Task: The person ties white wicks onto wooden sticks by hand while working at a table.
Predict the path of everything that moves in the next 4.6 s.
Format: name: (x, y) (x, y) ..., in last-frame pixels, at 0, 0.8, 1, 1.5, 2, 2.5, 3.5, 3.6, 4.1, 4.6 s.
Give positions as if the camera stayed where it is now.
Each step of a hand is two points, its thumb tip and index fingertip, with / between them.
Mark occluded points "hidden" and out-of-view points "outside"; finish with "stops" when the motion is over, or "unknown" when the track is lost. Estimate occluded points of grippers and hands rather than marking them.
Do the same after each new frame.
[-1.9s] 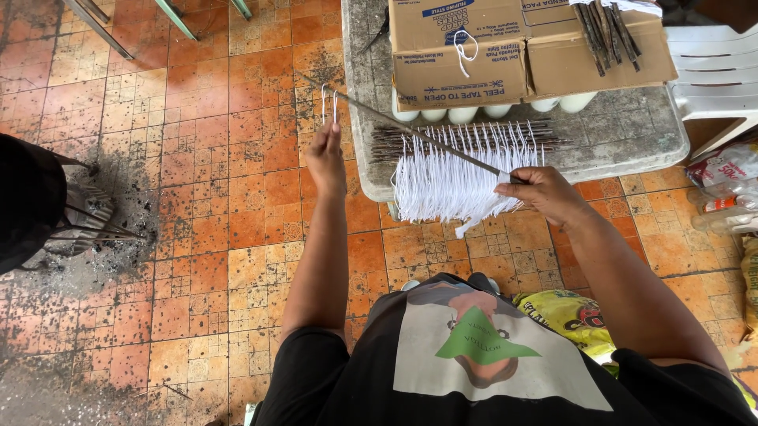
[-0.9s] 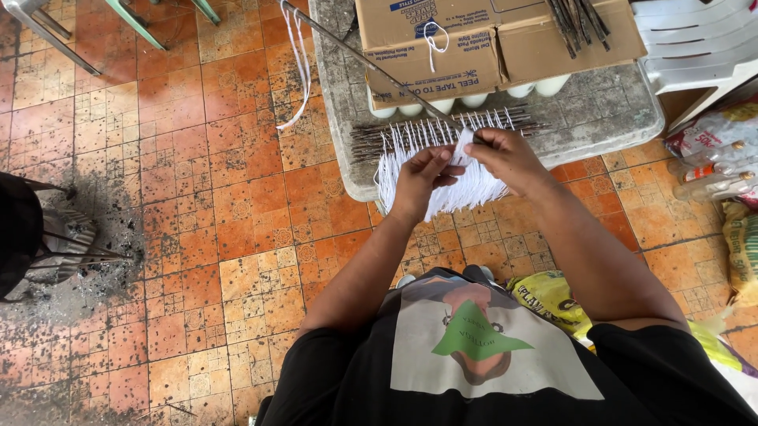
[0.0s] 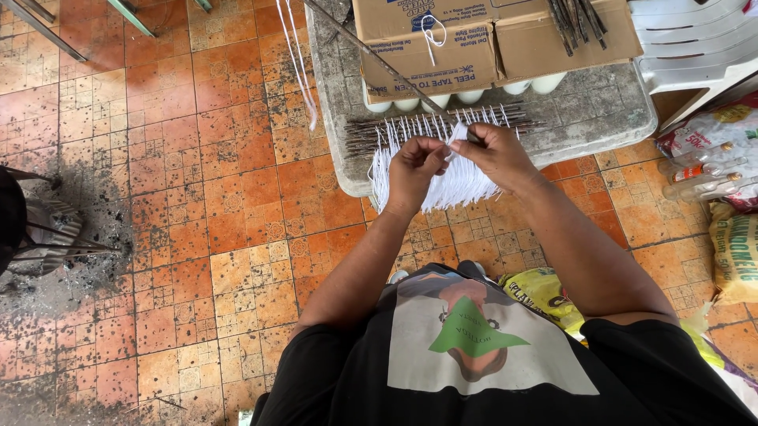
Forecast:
long wooden stick with white wicks: (388, 69) (378, 61) (371, 65) (370, 99) (376, 110) (385, 86) (368, 103) (370, 103) (375, 105) (370, 86)
bunch of white wicks: (457, 142) (456, 137) (456, 140) (454, 175) (471, 182) (468, 177) (458, 180) stops
left hand: (447, 149)/(443, 146) (446, 148)/(444, 146) (435, 141)/(435, 140) (316, 93)/(323, 96) (303, 100)/(306, 103) (351, 201)/(352, 199) (344, 101)/(355, 104) (319, 94)/(327, 97) (335, 149)/(341, 142) (430, 176)/(428, 173)
right hand: (449, 143)/(459, 152) (448, 141)/(457, 149) (447, 143)/(457, 152) (468, 166)/(473, 170) (476, 174)/(479, 174) (482, 163)/(487, 165) (466, 168)/(471, 172) (468, 168)/(471, 171) (474, 171)/(478, 172) (467, 164)/(472, 166)

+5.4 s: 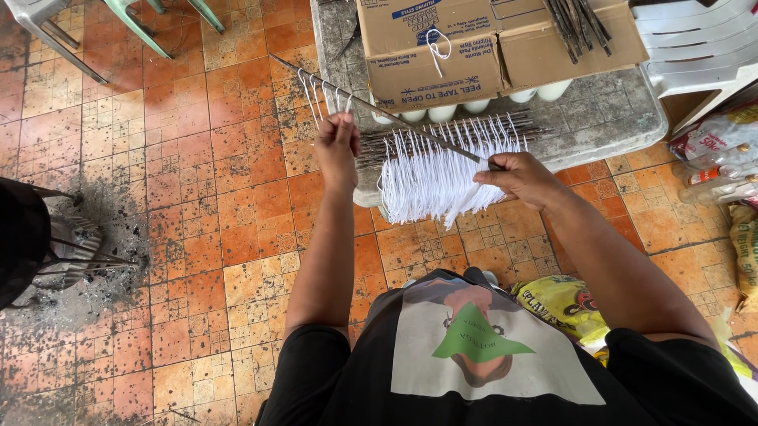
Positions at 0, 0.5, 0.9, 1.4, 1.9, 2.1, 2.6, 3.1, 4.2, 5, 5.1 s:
long wooden stick with white wicks: (386, 115) (392, 89) (389, 72) (371, 86) (371, 95) (375, 95) (388, 81) (382, 101) (376, 87) stops
bunch of white wicks: (468, 189) (468, 173) (470, 150) (462, 168) (461, 178) (464, 180) (465, 176) (467, 179) (466, 160) (461, 170) (460, 171)
left hand: (342, 118)/(348, 124) (398, 202)/(397, 199) (464, 158)/(464, 151) (431, 141)/(431, 143) (332, 106)/(337, 110) (352, 143)/(357, 141) (401, 182)/(400, 185) (431, 143)/(436, 143) (442, 158)/(450, 152) (407, 120)/(415, 123) (382, 108)/(390, 111)
right hand: (477, 178)/(481, 181) (480, 165)/(485, 170) (468, 148)/(480, 162) (462, 156)/(475, 169) (466, 167)/(478, 176) (472, 166)/(484, 173) (476, 157)/(485, 166) (472, 165)/(481, 169) (476, 156)/(476, 164) (471, 156)/(477, 163) (470, 157)/(476, 163)

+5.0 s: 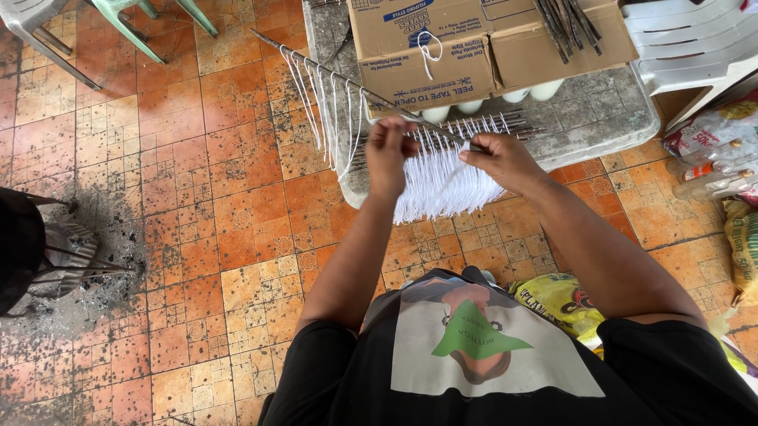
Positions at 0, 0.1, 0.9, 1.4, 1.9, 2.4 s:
long wooden stick with white wicks: (367, 92) (368, 94) (377, 75) (373, 80) (372, 96) (383, 80)
bunch of white wicks: (455, 173) (454, 173) (456, 171) (464, 152) (455, 188) (459, 180)
left hand: (400, 124)/(408, 126) (375, 112)/(383, 115) (383, 215)/(383, 215) (462, 161)/(458, 152) (377, 121)/(382, 124) (371, 215)/(372, 211)

